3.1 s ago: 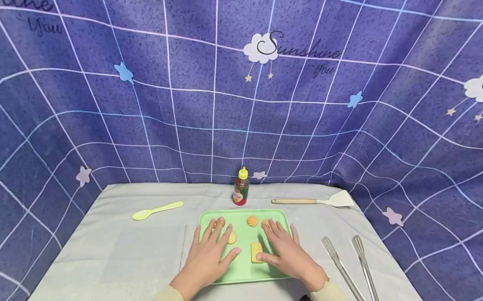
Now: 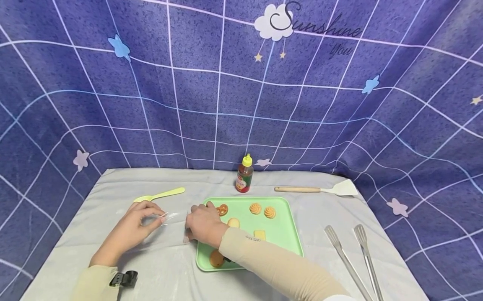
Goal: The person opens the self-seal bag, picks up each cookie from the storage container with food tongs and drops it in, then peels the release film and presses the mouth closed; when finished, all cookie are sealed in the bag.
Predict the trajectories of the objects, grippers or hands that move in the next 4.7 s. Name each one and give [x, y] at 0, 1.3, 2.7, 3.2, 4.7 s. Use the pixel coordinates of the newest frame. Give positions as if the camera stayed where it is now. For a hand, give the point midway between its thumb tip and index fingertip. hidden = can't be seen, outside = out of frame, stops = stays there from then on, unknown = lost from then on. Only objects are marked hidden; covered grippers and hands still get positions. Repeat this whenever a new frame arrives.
metal food tongs: [355, 263] [356, 260] [294, 222] [291, 220] [286, 221]
right hand: [182, 236] [357, 258] [295, 227] [294, 226] [289, 227]

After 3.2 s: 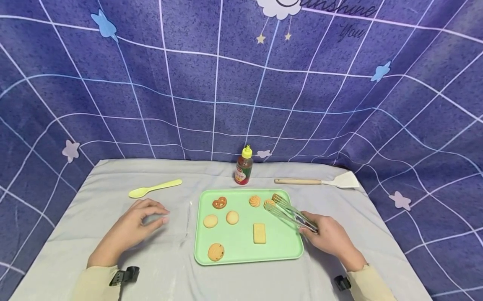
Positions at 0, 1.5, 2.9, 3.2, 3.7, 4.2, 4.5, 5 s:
metal food tongs: [293, 215] [287, 216] [204, 221] [198, 222] [192, 222] [192, 222] [213, 220] [266, 210]
orange swirl cookie: [269, 204] [263, 206] [177, 223] [172, 222] [168, 223] [165, 231] stops
right hand: [295, 220] [290, 222] [209, 222] [205, 223] [198, 223] [201, 224] [218, 223] [268, 214]

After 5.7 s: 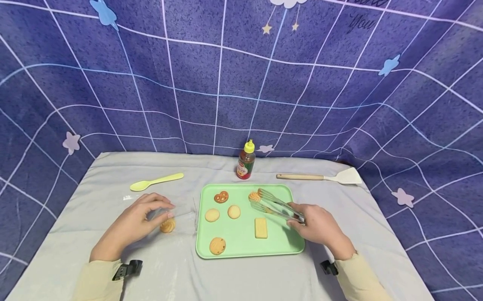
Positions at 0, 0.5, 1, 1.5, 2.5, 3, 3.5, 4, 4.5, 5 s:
metal food tongs: [279, 208] [281, 207] [280, 206] [276, 207] [235, 219] [208, 219] [194, 216] [189, 217] [229, 214] [260, 214]
orange swirl cookie: [254, 196] [254, 196] [254, 196] [252, 198] [207, 219] [181, 220] [168, 220] [168, 225] stops
right hand: [283, 213] [285, 212] [282, 211] [279, 211] [240, 223] [214, 220] [198, 219] [194, 220] [233, 218] [263, 219]

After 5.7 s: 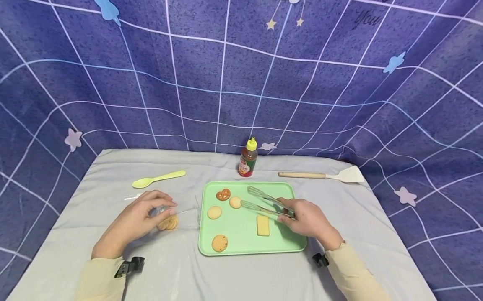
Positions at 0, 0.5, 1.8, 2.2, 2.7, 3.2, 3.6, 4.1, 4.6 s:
metal food tongs: [271, 206] [263, 206] [257, 208] [240, 212] [211, 213] [196, 212] [190, 212] [221, 210] [270, 215]
pale round cookie: [235, 202] [235, 202] [232, 204] [213, 208] [183, 214] [168, 215] [168, 217] stops
right hand: [272, 209] [266, 210] [260, 213] [243, 216] [215, 216] [201, 216] [196, 216] [225, 213] [273, 219]

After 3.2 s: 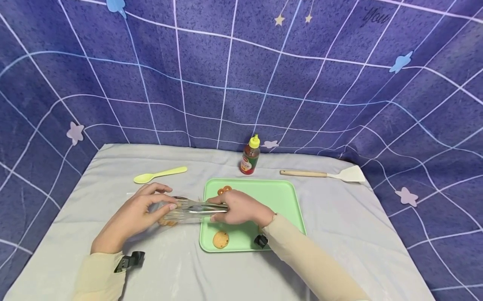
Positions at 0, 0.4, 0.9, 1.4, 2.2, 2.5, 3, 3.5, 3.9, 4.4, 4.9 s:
metal food tongs: [198, 209] [192, 209] [223, 207] [273, 213] [300, 213] [300, 208] [296, 209] [297, 209] [293, 211] [291, 209] [267, 210]
rectangular yellow biscuit: [264, 224] [264, 224] [264, 224] [264, 224] [265, 215] [264, 207] [264, 206] [265, 205] [265, 204] [262, 204] [237, 208]
right hand: [203, 212] [198, 212] [228, 210] [275, 217] [303, 217] [302, 213] [298, 213] [299, 213] [295, 215] [292, 214] [270, 214]

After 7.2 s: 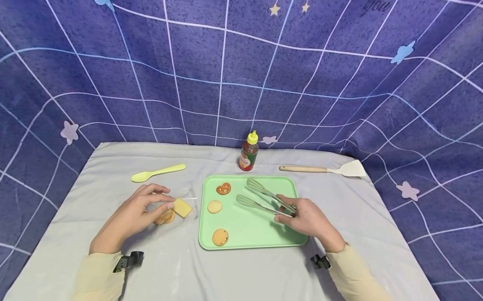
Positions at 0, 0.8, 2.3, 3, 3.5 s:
metal food tongs: [268, 200] [250, 191] [245, 194] [243, 191] [238, 190]
right hand: [271, 206] [251, 196] [246, 199] [246, 197] [241, 194]

